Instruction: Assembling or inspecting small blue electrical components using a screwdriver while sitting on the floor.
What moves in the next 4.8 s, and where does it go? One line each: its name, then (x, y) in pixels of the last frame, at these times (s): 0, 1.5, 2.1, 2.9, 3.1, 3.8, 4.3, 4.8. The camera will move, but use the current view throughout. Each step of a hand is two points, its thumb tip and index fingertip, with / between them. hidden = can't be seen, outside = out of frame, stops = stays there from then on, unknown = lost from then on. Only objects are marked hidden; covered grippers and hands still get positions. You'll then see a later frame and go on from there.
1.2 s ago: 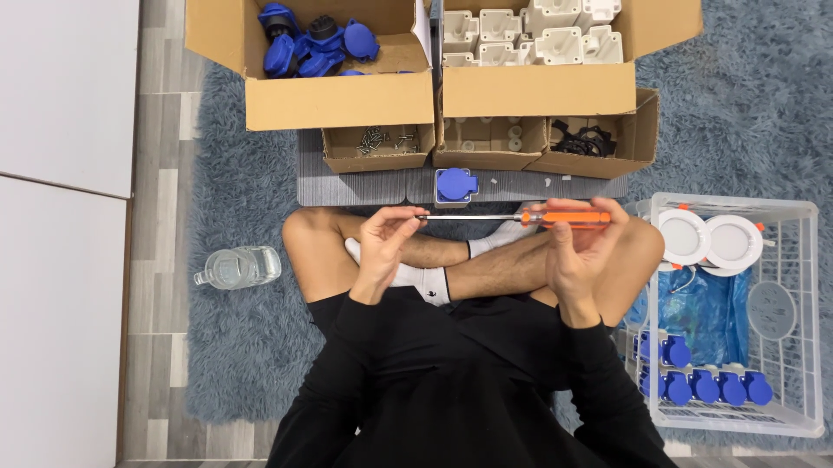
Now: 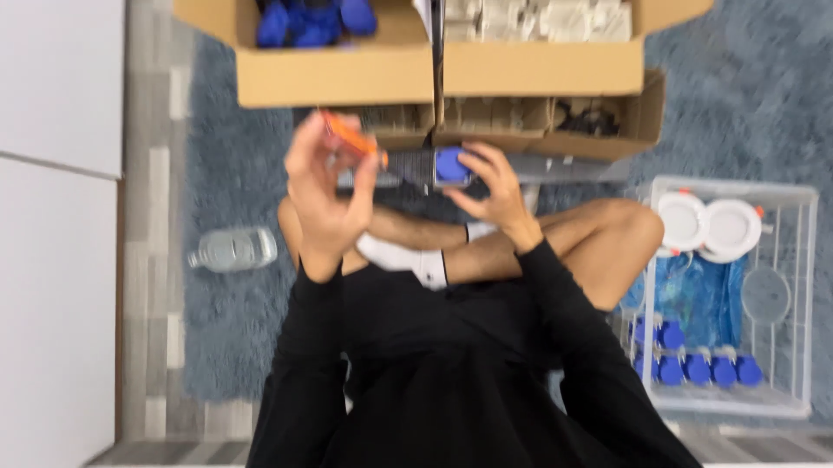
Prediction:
orange-handled screwdriver: (357, 142) (400, 147) (409, 146) (418, 143) (429, 142) stops
left hand: (375, 157)/(315, 113) (415, 161)/(380, 124) (414, 148)/(404, 102) (438, 153)/(422, 102) (422, 148)/(435, 103) (453, 162)/(448, 111) (455, 161)/(444, 113) (441, 155)/(444, 111)

